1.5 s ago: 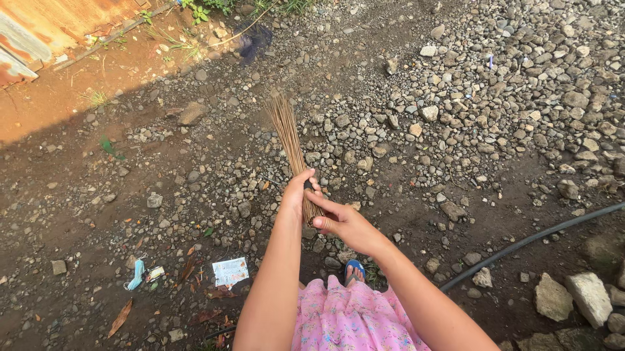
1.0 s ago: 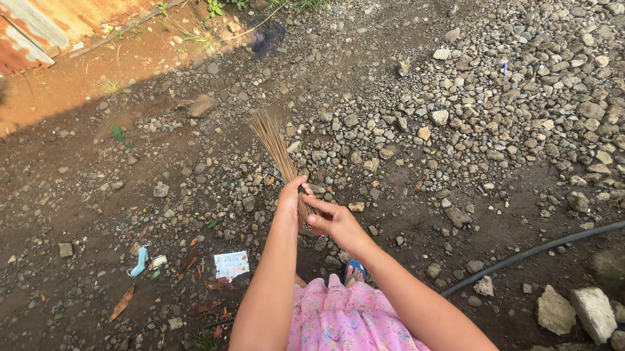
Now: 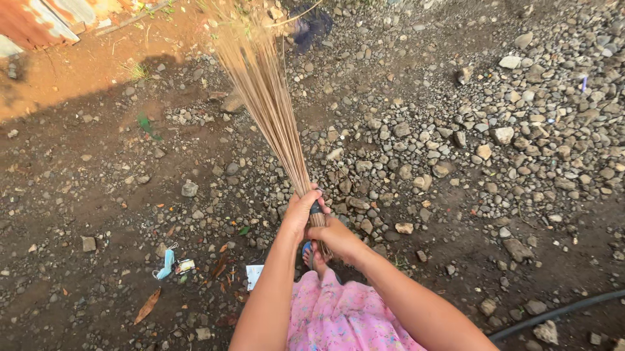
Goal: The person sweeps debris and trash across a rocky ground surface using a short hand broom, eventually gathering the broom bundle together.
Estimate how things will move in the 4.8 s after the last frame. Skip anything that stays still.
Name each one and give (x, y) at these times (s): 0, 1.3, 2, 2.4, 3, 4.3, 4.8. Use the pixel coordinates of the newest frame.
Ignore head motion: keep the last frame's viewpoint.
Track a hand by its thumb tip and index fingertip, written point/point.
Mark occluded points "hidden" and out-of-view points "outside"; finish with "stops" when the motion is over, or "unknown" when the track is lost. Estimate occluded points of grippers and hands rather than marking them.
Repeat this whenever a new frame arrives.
short stick broom: (281, 137) (333, 179) (316, 180) (300, 196) (271, 200) (323, 167) (289, 153)
blue striped straw: hidden (298, 157) (292, 157) (289, 158) (162, 176) (168, 219) (168, 219)
left hand: (319, 190)/(317, 185) (283, 185)/(286, 191) (272, 196)/(276, 199) (265, 198)/(269, 202) (245, 206)/(245, 204) (248, 191)/(247, 188) (251, 164)/(249, 162)
right hand: (308, 233)/(309, 234) (342, 204)/(345, 199) (317, 198)/(323, 191) (298, 213)/(306, 210) (295, 224)/(297, 215) (312, 184)/(321, 180) (284, 168)/(293, 165)

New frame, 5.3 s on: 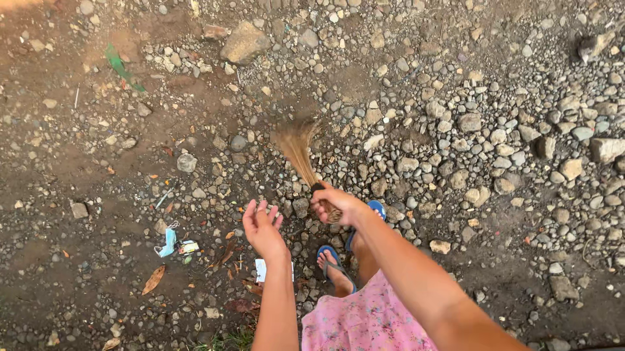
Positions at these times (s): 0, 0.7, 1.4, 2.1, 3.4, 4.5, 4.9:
short stick broom: (306, 171) (323, 148) (374, 103) (383, 33) outside (153, 46) (109, 31)
left hand: (261, 210)/(255, 203) (296, 175)/(291, 168) (298, 85)/(295, 81) (277, 28)/(275, 24) outside (74, 31)/(73, 37) (74, 49)/(76, 56)
right hand: (311, 200)/(312, 185) (379, 193)/(365, 172) (384, 147)/(385, 136) (364, 74)/(363, 81) outside (163, 49)/(176, 51) (140, 34)/(149, 33)

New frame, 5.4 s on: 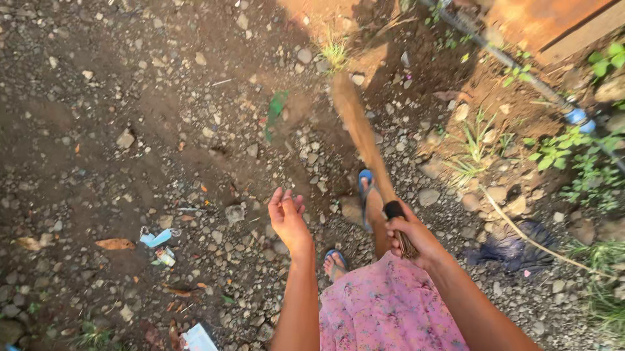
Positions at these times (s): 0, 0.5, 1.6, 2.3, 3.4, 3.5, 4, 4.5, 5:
short stick broom: (373, 164) (389, 91) (233, 98) (152, 200) (191, 258) (189, 266) (156, 216) (118, 248) (199, 337)
blue striped straw: (191, 209) (191, 209) (191, 209) (191, 209) (191, 209) (191, 209) (154, 198) (109, 185) (119, 176)
left hand: (285, 198)/(279, 190) (325, 130)/(318, 127) (232, 172)/(229, 172) (164, 256)/(167, 259) (170, 291)/(178, 294) (171, 297)/(178, 300) (184, 294)/(193, 297) (190, 323)/(197, 326) outside
right hand: (388, 227)/(391, 200) (452, 167)/(447, 141) (276, 137)/(271, 126) (205, 209)/(213, 207) (221, 243)/(222, 238) (224, 243)/(223, 240) (185, 203)/(186, 198) (165, 246)/(168, 242) (223, 327)/(223, 321)

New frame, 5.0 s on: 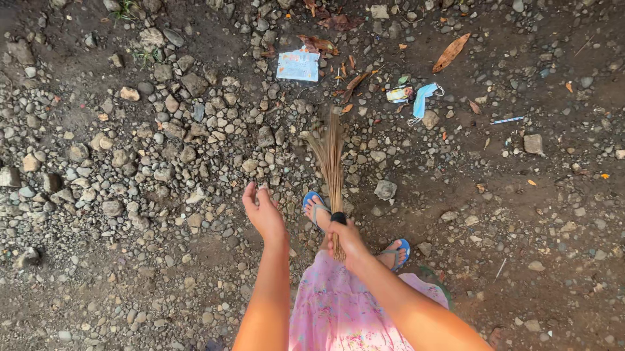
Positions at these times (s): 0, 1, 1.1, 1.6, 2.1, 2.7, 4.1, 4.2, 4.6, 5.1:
short stick broom: (334, 187) (368, 161) (339, 163) (461, 114) (468, 103) (364, 116) (325, 44) (323, 34) (275, 22) outside
blue face mask: (422, 99) (422, 99) (422, 99) (476, 105) (484, 91) (475, 90) stops
white printed packet: (298, 65) (298, 65) (298, 65) (298, 65) (298, 65) (298, 65) (335, 17) outside outside outside
small crumpled yellow-white wrapper: (399, 95) (399, 95) (399, 95) outside hidden hidden hidden hidden hidden hidden
long orange-brown leaf: (450, 53) (450, 53) (450, 53) (471, 46) stops
narrow curled brown leaf: (355, 84) (355, 84) (355, 84) (442, 49) stops
dark red-brown leaf: (338, 22) (338, 22) (338, 22) (338, 22) (338, 22) (338, 22) outside outside outside outside
left hand: (262, 187)/(254, 182) (278, 143)/(271, 138) (286, 140)/(279, 134) (330, 119)/(321, 117) (340, 105)/(328, 102) (327, 111)/(315, 109) (236, 43)/(229, 45) (227, 36)/(220, 38) (197, 14)/(192, 17) (175, 1)/(170, 4)
right hand: (329, 227)/(333, 228) (363, 194)/(364, 195) (347, 201)/(349, 203) (435, 159)/(436, 159) (430, 156)/(434, 159) (363, 174)/(367, 168) (327, 82)/(331, 85) (300, 95)/(305, 101) (271, 60)/(280, 51) (238, 32)/(244, 33)

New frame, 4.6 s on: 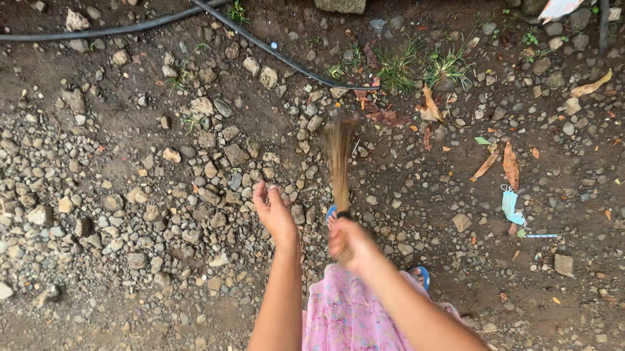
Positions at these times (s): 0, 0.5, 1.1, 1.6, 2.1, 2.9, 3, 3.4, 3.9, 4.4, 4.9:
short stick broom: (340, 187) (305, 163) (408, 151) (425, 179) (415, 136) (368, 97) (377, 101) (335, 107) (349, 116) (378, 108) (456, 153)
dark red-brown leaf: (385, 117) (385, 117) (417, 136) (439, 149) (433, 146) stops
pink candy wrapper: (375, 83) (375, 83) (375, 83) (375, 83) (390, 79) (400, 79) (400, 79) (423, 100) (415, 98) (415, 98) (454, 119)
left hand: (271, 188)/(263, 181) (252, 175)/(244, 168) (272, 167)/(264, 161) (308, 154)/(298, 146) (312, 152)/(303, 143) (295, 151)/(285, 143) (296, 149)/(287, 141) (278, 154)/(269, 146) (275, 158)/(266, 151) (280, 145)/(272, 137) (308, 134)/(299, 125)
right hand: (332, 227)/(341, 216) (305, 200)/(310, 202) (395, 177)/(399, 181) (418, 208)/(420, 213) (397, 162)/(401, 167) (355, 121)/(357, 127) (373, 119)/(374, 123) (337, 138)/(336, 142) (348, 130)/(345, 134) (360, 121)/(364, 124) (414, 175)/(416, 180)

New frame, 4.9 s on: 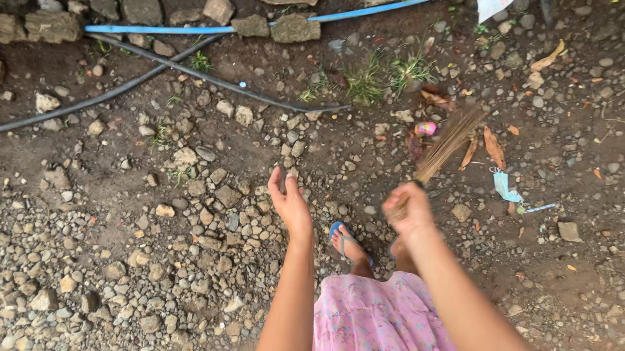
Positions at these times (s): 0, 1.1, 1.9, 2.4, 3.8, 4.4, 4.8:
short stick broom: (435, 161) (593, 193) (376, 63) (364, 53) (433, 47) (451, 74) (456, 79)
long orange-brown leaf: (494, 147) (511, 156) (502, 144) stops
narrow curled brown leaf: (470, 153) (505, 158) hidden hidden hidden hidden hidden
dark red-brown leaf: (414, 146) (482, 167) (479, 156) stops
pink candy wrapper: (425, 129) (561, 113) stops
left hand: (289, 177)/(279, 169) (426, 154)/(409, 144) (305, 67)/(288, 71) (307, 34)/(290, 37) (370, 2)/(354, 1) (389, 1)/outside (406, 3)/outside
right hand: (401, 189)/(404, 194) (544, 208)/(548, 215) (363, 93)/(368, 98) (351, 107)/(358, 108) (407, 89)/(404, 94) (447, 102)/(446, 107) (462, 110)/(461, 115)

